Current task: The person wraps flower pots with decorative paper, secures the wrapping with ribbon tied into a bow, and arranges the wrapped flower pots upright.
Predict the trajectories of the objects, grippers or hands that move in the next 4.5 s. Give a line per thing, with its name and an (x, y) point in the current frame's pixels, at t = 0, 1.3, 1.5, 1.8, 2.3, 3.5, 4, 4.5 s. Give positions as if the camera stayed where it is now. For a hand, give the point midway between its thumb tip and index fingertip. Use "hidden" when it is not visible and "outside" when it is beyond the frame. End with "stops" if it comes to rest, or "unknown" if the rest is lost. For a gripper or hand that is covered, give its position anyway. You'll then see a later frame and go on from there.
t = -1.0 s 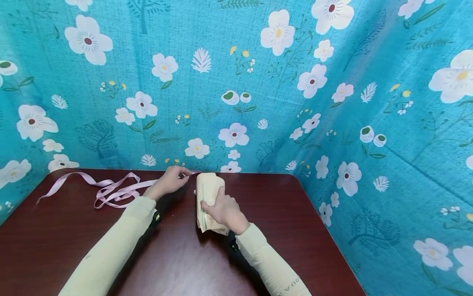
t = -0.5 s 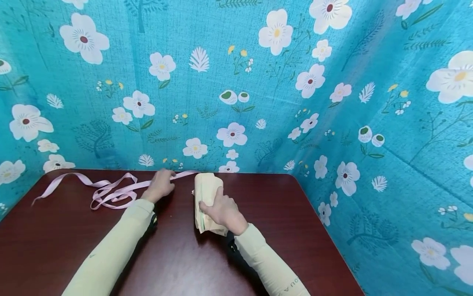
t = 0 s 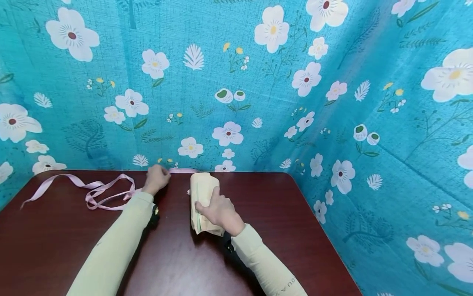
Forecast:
cream paper-wrapped flower pot: (205, 199) (205, 200) (204, 203) (200, 206) (198, 212) stops
pink ribbon: (111, 191) (114, 183) (114, 183) (114, 183) (114, 183) (124, 179) (126, 178) (153, 186)
left hand: (173, 175) (205, 200) (205, 204) (204, 209) (203, 219) stops
right hand: (211, 196) (208, 201) (205, 205) (201, 210) (203, 220) (209, 180) (235, 183) (281, 199)

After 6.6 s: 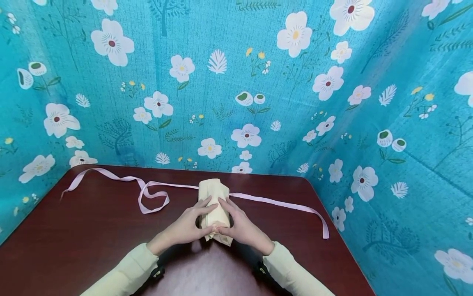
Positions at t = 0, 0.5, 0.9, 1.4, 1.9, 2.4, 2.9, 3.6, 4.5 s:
cream paper-wrapped flower pot: (216, 211) (217, 212) (216, 205) (213, 183) (213, 188) (212, 195) (211, 196) (210, 194) (206, 192)
left hand: (220, 216) (223, 215) (222, 209) (217, 185) (216, 188) (217, 197) (216, 198) (218, 196) (209, 197)
right hand: (221, 214) (222, 213) (221, 205) (217, 184) (216, 187) (215, 195) (215, 197) (210, 197) (208, 196)

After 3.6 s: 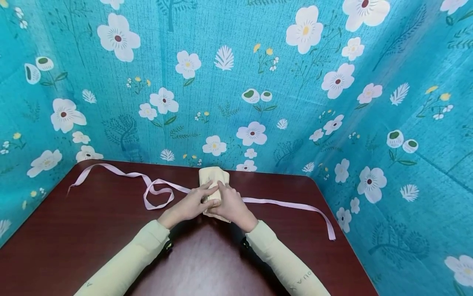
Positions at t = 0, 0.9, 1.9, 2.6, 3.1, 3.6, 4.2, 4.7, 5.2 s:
pink ribbon: (174, 186) (174, 186) (175, 187) (178, 188) (176, 188) (179, 189) (233, 186) (211, 175) (211, 175)
left hand: (223, 194) (213, 196) (86, 185) (94, 179) (123, 173) (193, 155) (241, 168) (212, 192) (219, 199)

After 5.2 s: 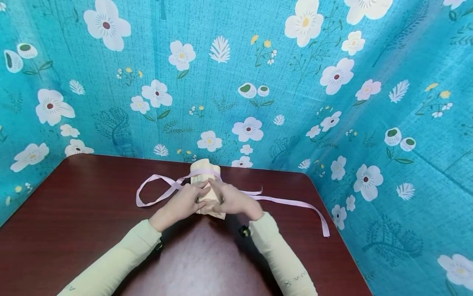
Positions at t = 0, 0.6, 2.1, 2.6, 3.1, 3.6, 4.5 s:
pink ribbon: (205, 172) (206, 175) (219, 174) (216, 174) (216, 175) (216, 175) (226, 185)
right hand: (213, 192) (225, 181) (308, 165) (282, 191) (273, 210) (271, 212) (264, 156)

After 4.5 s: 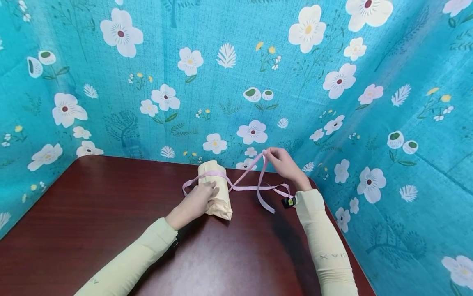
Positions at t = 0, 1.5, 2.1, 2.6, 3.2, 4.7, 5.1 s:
pink ribbon: (231, 186) (189, 167) (197, 185) (216, 175) (220, 176) stops
right hand: (268, 158) (149, 125) (172, 141) (220, 169) (228, 200) (235, 182) (235, 185)

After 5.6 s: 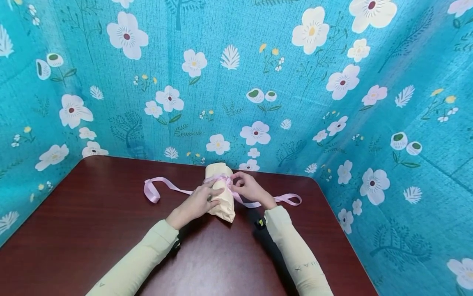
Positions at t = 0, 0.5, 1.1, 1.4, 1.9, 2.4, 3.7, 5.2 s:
left hand: (226, 196) (226, 196) (226, 195) (226, 196) (226, 196) (226, 195) (227, 195) (207, 184)
right hand: (234, 186) (238, 186) (236, 180) (238, 184) (238, 180) (237, 180) (309, 191) (236, 187)

